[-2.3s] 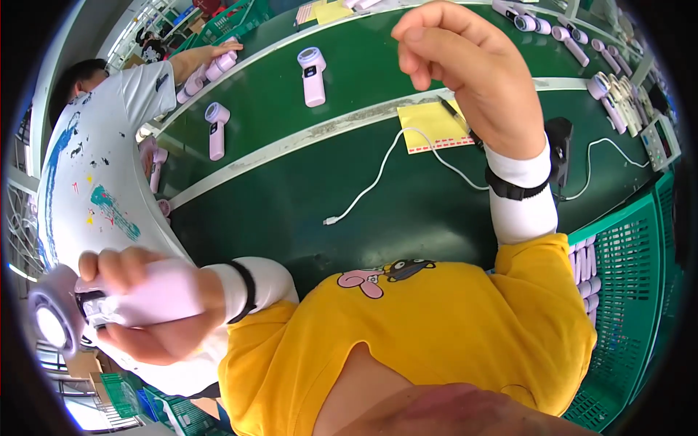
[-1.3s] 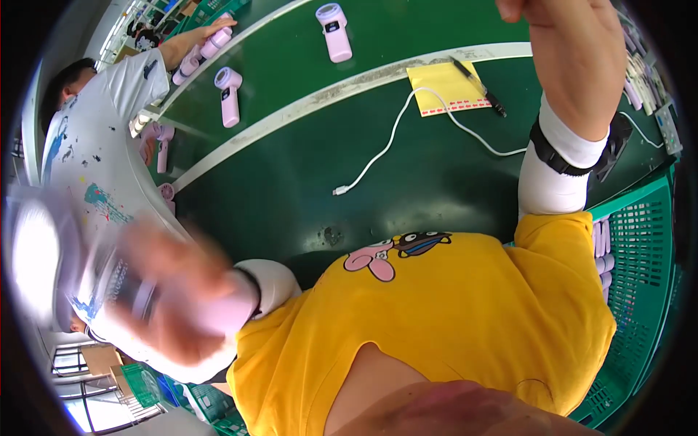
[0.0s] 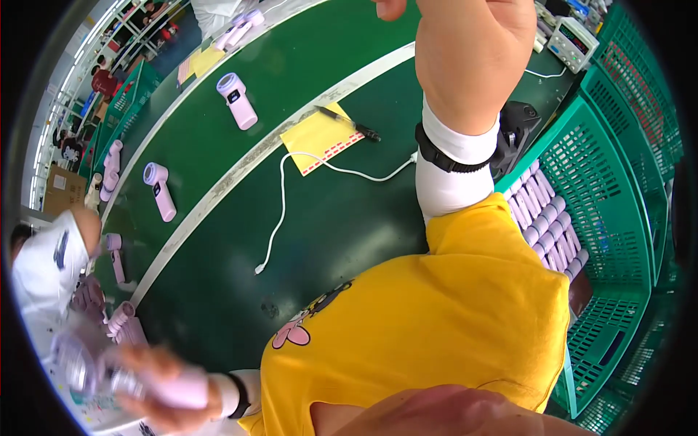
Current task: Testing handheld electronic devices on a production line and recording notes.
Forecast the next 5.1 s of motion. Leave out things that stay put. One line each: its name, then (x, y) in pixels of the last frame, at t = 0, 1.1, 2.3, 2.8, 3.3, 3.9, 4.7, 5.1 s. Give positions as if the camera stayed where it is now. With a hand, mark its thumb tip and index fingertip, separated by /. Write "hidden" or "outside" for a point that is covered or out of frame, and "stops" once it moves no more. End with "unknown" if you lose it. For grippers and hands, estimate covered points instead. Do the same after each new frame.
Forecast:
lilac handheld fan with display: (129, 379) (151, 387) outside outside (199, 261) (213, 238) (194, 249) (194, 249)
yellow sheet with red arrow stickers: (322, 137) (322, 137) (322, 137) (322, 137) (322, 137) (322, 137) (314, 167) (327, 175)
black and clear pen: (349, 123) (349, 123) (349, 123) (349, 123) (349, 123) (350, 129) (307, 151) (302, 158)
white charging cable: (292, 154) (292, 154) (292, 154) (292, 154) (292, 154) (292, 154) (296, 201) (302, 214)
left hand: (127, 395)/(113, 357) (159, 369)/(196, 337) outside outside (186, 263)/(191, 249) (205, 223)/(192, 216) (300, 233)/(296, 198) (298, 240)/(298, 209)

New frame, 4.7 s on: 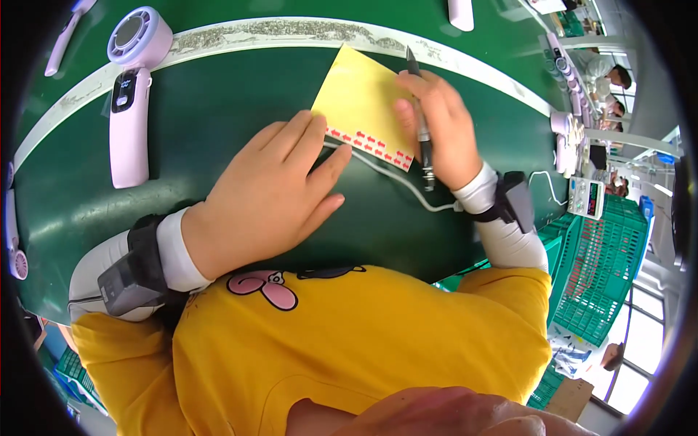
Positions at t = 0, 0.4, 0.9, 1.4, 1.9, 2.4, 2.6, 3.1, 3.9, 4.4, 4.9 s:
yellow sheet with red arrow stickers: (365, 107) (377, 131) (379, 139) (360, 153) (377, 150) (376, 137) (381, 137) (388, 127) (353, 151) (359, 145) (359, 144)
black and clear pen: (420, 118) (414, 123) (454, 148) (442, 155) (446, 184) (437, 173) (437, 163) (439, 145) (513, 62) (469, 38) (444, 18)
white charging cable: (347, 150) (351, 177) (338, 183) (333, 202) (359, 228) stops
lilac handheld fan with display: hidden hidden hidden hidden hidden hidden hidden hidden (520, 41) outside outside
lilac handheld fan with display: (460, 9) (460, 9) (460, 9) (460, 9) (460, 9) (460, 9) (460, 9) (460, 9) (460, 9) (460, 9) outside
left hand: (318, 188)/(350, 147) (319, 202)/(348, 166) (311, 198)/(331, 157) (321, 238)/(356, 214) (314, 238)/(342, 215) (311, 239)/(337, 218) (313, 236)/(337, 214) (312, 228)/(337, 207) (338, 225)/(367, 202) (360, 227)/(381, 198) unknown
right hand: (404, 103)/(407, 79) (395, 104)/(388, 83) (444, 117)/(416, 98) (399, 159)/(406, 137) (407, 181)/(430, 172) (407, 161)/(432, 156) (406, 152)/(429, 151) (406, 137)/(428, 138) (516, 54)/(533, 60) (459, 22)/(484, 21) (427, 13)/outside

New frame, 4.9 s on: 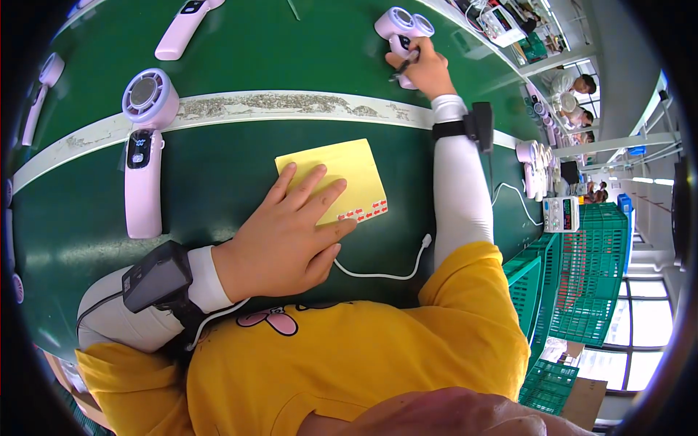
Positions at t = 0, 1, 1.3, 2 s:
black and clear pen: (405, 65) (440, 96) (426, 83) (454, 111)
lilac handheld fan with display: (417, 44) (450, 73) (431, 54) (449, 97)
lilac handheld fan with display: (399, 46) (414, 69) (416, 73) (427, 81)
right hand: (390, 63)/(413, 46) (439, 81)/(444, 73) (414, 66)/(428, 59) (435, 105)/(456, 92)

